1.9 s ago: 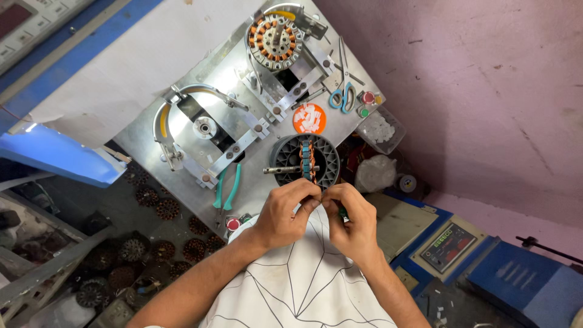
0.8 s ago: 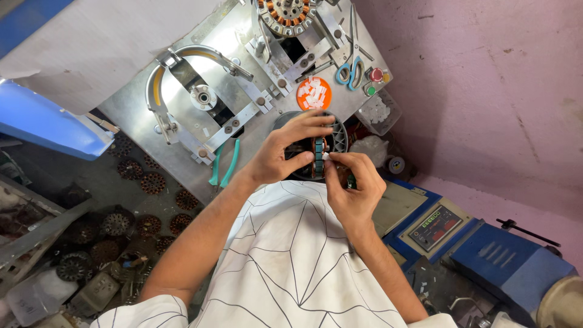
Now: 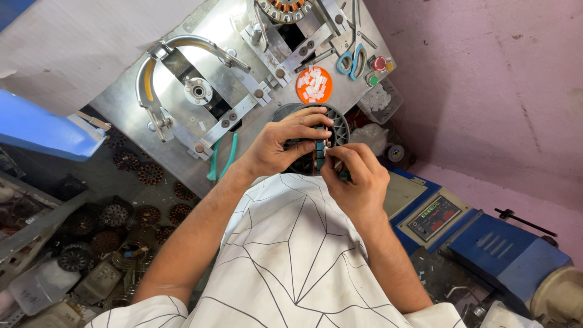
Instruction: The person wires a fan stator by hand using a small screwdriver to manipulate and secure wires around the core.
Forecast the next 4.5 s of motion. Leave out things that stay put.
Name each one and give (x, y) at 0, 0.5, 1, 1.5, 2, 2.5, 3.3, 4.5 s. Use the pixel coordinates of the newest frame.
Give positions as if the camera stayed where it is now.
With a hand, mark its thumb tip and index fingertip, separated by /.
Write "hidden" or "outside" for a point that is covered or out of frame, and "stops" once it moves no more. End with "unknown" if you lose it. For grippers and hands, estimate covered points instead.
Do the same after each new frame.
teal fan stator with copper windings: (321, 149) (318, 153) (312, 156) (317, 157) (321, 157) (325, 158) (329, 153) (336, 140)
green-handled screwdriver: (344, 176) (356, 145) (359, 145) (357, 151) (347, 148) (389, 160) (366, 186) (399, 108)
left hand: (314, 148)/(326, 135) (316, 150)/(327, 136) (313, 165)/(326, 136) (311, 160)/(325, 138) (311, 150)/(324, 130) (333, 179)/(335, 118) (314, 155)/(328, 131) (316, 137)/(327, 114)
right hand: (328, 157)/(331, 151) (330, 155)/(332, 151) (328, 154)/(330, 147) (326, 157)/(329, 149) (324, 152)/(330, 143) (393, 157)/(416, 146) (343, 171)/(386, 193) (399, 98)/(421, 78)

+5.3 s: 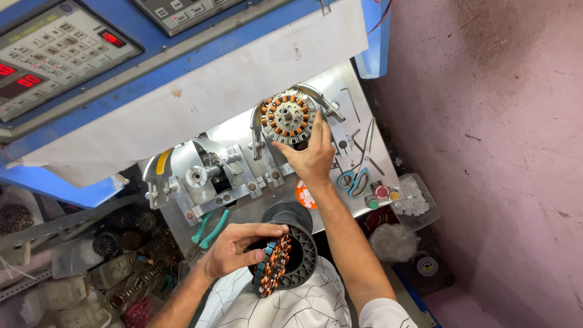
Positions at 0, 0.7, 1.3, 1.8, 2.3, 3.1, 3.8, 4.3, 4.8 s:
teal fan stator with copper windings: (271, 262) (265, 279) (257, 294) (253, 293) (257, 289) (259, 293) (259, 282) (241, 298) (241, 298)
green-handled screwdriver: (361, 265) (358, 263) outside outside (294, 322) outside (352, 236) outside outside
small white insulation piece: hidden hidden hidden hidden hidden hidden hidden (281, 308) (263, 315)
left hand: (263, 254)/(279, 231) (256, 277)/(280, 255) (258, 288)/(273, 278) (256, 288)/(270, 278) (263, 278)/(273, 274) (257, 313)/(280, 264) (260, 305)/(268, 256) (271, 314)/(272, 307) outside
right hand: (272, 142)/(318, 107) (364, 263)/(385, 253) (272, 321)/outside (266, 317)/outside (280, 300)/outside outside (330, 199)/(333, 199) (295, 309)/(293, 308) outside

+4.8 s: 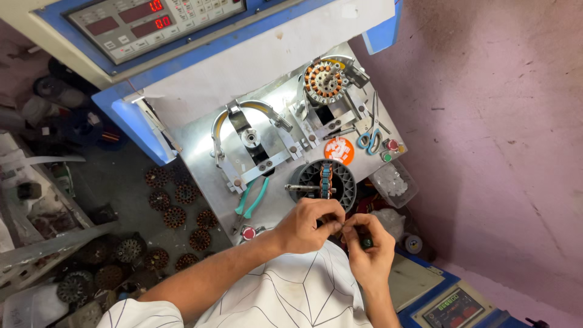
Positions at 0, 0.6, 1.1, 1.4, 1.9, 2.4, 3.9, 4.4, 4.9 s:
teal fan stator with copper windings: (326, 182) (326, 182) (324, 189) (324, 187) (321, 185) (319, 187) (321, 188) (323, 196) (327, 192)
green-handled screwdriver: (366, 242) (351, 233) (355, 217) (347, 217) (339, 210) (364, 189) (371, 212) (353, 207) (366, 222)
small white insulation piece: (342, 196) (326, 211) (333, 193) (331, 189) (331, 191) (331, 193) hidden hidden hidden
left hand: (338, 224)/(340, 221) (322, 210)/(322, 207) (318, 196)/(335, 176) (318, 195)/(332, 178) (320, 190)/(331, 176) (318, 198)/(331, 176) (329, 212)/(329, 155) (328, 216)/(341, 167) (320, 193)/(338, 173)
right hand: (347, 224)/(348, 221) (329, 211)/(332, 206) (336, 197)/(340, 192) (332, 193)/(337, 190) (328, 196)/(328, 187) (335, 196)/(336, 188) (354, 208)/(396, 206) (347, 205)/(371, 201) (350, 212)/(385, 223)

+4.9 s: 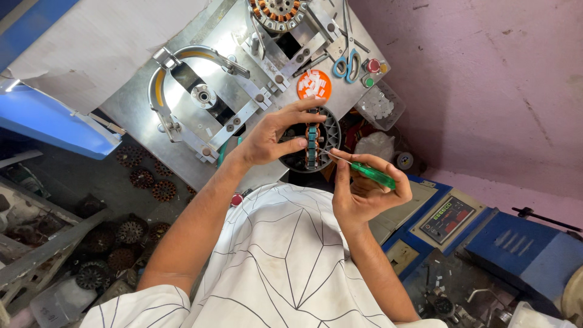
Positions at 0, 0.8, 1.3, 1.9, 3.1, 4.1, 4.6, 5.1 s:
green-handled screwdriver: (361, 169) (366, 135) (347, 141) (328, 92) (351, 193) (351, 162) (343, 162) (351, 141)
left hand: (305, 145)/(322, 118) (308, 142)/(321, 126) (309, 142)/(321, 126) (290, 116)/(298, 100) (324, 185)/(328, 181) (314, 144)/(328, 111) (314, 146)/(328, 130) (314, 146)/(324, 129)
right hand: (342, 160)/(382, 166) (348, 135)/(387, 123) (330, 138)/(354, 118) (321, 88)/(323, 81) (338, 187)/(337, 182) (332, 145)/(338, 140) (328, 149)/(332, 142) (330, 148)/(330, 140)

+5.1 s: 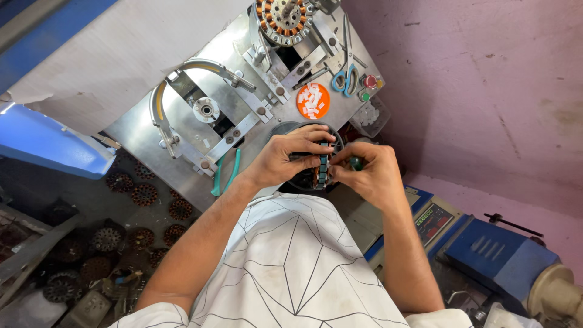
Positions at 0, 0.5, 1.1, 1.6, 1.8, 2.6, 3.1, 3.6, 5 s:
green-handled screwdriver: (355, 163) (356, 158) (359, 161) (359, 160) (358, 161) (359, 161) (352, 162) (351, 167) (376, 179)
left hand: (318, 165)/(329, 150) (318, 163)/(329, 147) (318, 177)/(331, 151) (319, 179)/(332, 150) (319, 178)/(332, 151) (318, 192)/(332, 148) (319, 186)/(331, 146) (315, 174)/(332, 146) (312, 168)/(329, 151)
right hand: (334, 169)/(334, 161) (333, 165)/(334, 160) (332, 168)/(333, 162) (332, 169)/(335, 164) (331, 168)/(334, 162) (333, 170)/(335, 165) (326, 167)/(330, 161) (330, 170)/(332, 163) (353, 173)/(409, 164)

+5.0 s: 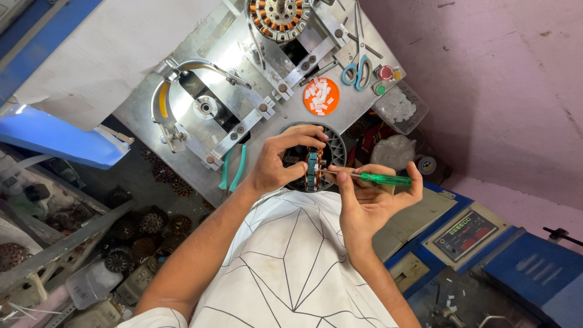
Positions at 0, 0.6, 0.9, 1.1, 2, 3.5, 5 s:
green-handled screwdriver: (369, 177) (362, 184) (363, 180) (361, 178) (366, 177) (350, 160) (355, 204)
left hand: (302, 165)/(320, 147) (302, 164)/(319, 147) (303, 164)/(319, 147) (303, 165)/(318, 148) (317, 194)/(326, 143) (309, 188)/(323, 136) (313, 172)/(330, 147)
right hand: (344, 171)/(407, 160) (339, 173)/(387, 179) (338, 171)/(387, 172) (335, 171)/(383, 171) (345, 171)/(395, 163) (331, 169)/(338, 164) (338, 189)/(367, 214)

